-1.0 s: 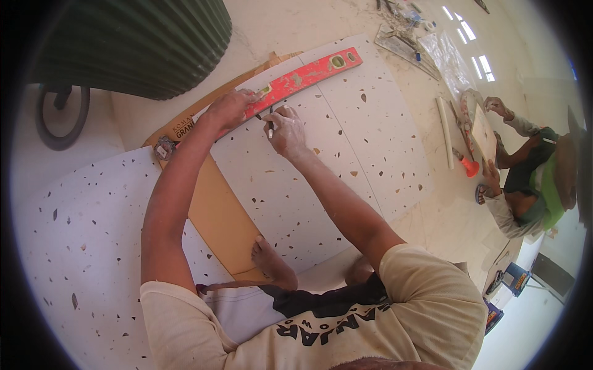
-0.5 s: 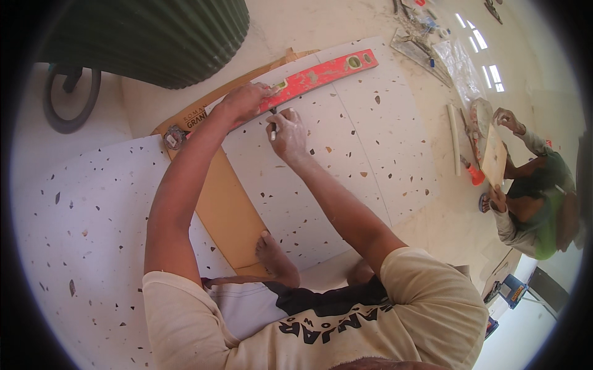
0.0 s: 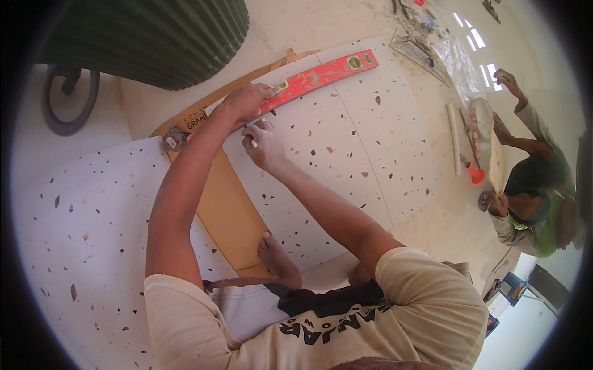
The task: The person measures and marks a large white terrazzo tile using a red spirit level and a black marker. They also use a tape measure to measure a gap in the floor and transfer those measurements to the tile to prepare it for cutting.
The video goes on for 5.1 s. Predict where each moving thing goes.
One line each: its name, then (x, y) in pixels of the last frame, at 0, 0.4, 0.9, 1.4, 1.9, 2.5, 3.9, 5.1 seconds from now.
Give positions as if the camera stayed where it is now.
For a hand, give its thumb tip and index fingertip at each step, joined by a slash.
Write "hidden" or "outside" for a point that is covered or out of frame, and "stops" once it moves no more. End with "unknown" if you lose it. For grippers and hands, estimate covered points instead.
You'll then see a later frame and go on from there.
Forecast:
red spirit level: (288, 88) (288, 89) (285, 89) (282, 89) (281, 88) (288, 89) (368, 55) (330, 72)
black marker: (252, 139) (278, 125) (229, 155) (227, 162) (234, 153) (250, 141) (425, 195) hidden
left hand: (258, 104)/(278, 89) (256, 104)/(277, 89) (253, 108)/(277, 89) (255, 105)/(279, 89) (254, 108)/(277, 89) (253, 104)/(277, 89) (239, 67)/(243, 53) (261, 202)/(253, 201)
right hand: (247, 139)/(245, 133) (272, 123)/(271, 119) (230, 155)/(227, 147) (221, 160)/(220, 152) (228, 152)/(226, 145) (243, 142)/(242, 138) (427, 205)/(430, 196) (428, 168)/(433, 162)

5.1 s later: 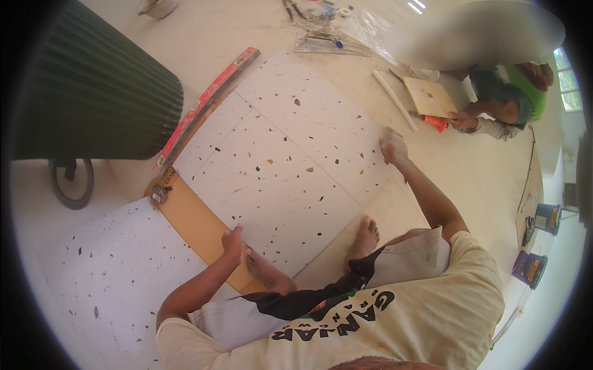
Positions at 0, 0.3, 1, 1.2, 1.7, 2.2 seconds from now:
left hand: (240, 226)/(237, 228) (240, 220)/(242, 223) (228, 223)/(241, 223) (224, 225)/(239, 224) (216, 225)/(232, 218) (210, 222)/(227, 217)
right hand: (383, 139)/(388, 132) (379, 132)/(384, 128) (380, 125)/(385, 128) (378, 126)/(384, 127) (375, 124)/(380, 125) (379, 122)/(376, 124)

